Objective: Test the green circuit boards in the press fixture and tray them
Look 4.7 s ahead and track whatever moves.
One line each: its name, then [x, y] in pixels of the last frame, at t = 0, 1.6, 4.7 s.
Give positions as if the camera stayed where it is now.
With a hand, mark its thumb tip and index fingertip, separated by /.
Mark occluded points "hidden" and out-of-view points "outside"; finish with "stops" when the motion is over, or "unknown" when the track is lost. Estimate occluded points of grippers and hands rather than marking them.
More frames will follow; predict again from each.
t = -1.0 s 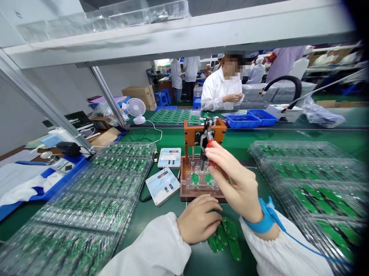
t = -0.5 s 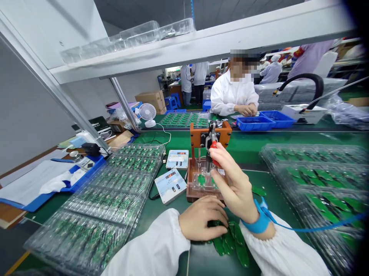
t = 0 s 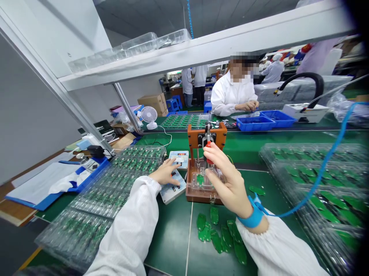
left hand: [178, 185]/[180, 165] [174, 192]/[176, 165] unknown

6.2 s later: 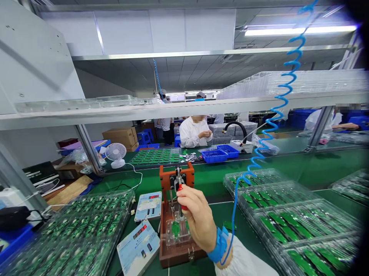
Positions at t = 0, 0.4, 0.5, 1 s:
red-handled press lever: [183, 196] [176, 149] [176, 151] [174, 152]
right hand: [184, 209]/[174, 200] [174, 139]/[166, 141] [174, 141]/[168, 147] [200, 210]/[196, 208]

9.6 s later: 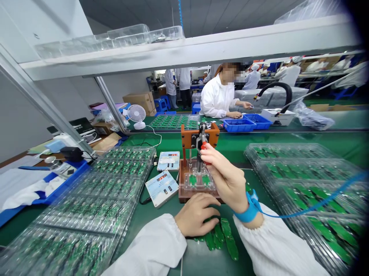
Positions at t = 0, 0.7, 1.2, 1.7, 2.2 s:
left hand: [220, 220]/[220, 217] [184, 194]/[184, 189] [169, 193]/[173, 165] [167, 193]/[169, 164] [165, 194]/[168, 165]

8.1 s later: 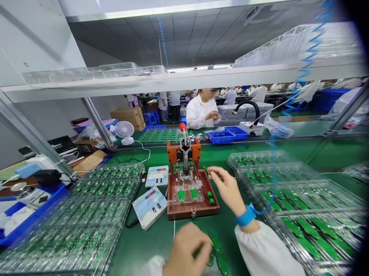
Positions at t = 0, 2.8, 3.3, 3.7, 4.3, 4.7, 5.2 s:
green oval circuit board: [194, 193] outside hidden hidden hidden hidden hidden
green oval circuit board: hidden [201, 228] [197, 228] [198, 233] [182, 195] [183, 195] [178, 193]
green oval circuit board: hidden [219, 238] [216, 239] [216, 236] [195, 195] [195, 196] [192, 193]
left hand: [214, 255]/[226, 264] [203, 250]/[207, 249] [192, 238]/[197, 232] [199, 245]/[201, 238] [182, 199]/[183, 196] [182, 199]/[183, 196] [201, 215]/[198, 196]
right hand: [211, 172]/[207, 169] [303, 254]/[296, 252] [218, 251]/[213, 236] [217, 246]/[212, 234] [194, 199]/[192, 193] [195, 200]/[192, 194] [210, 147]/[206, 146]

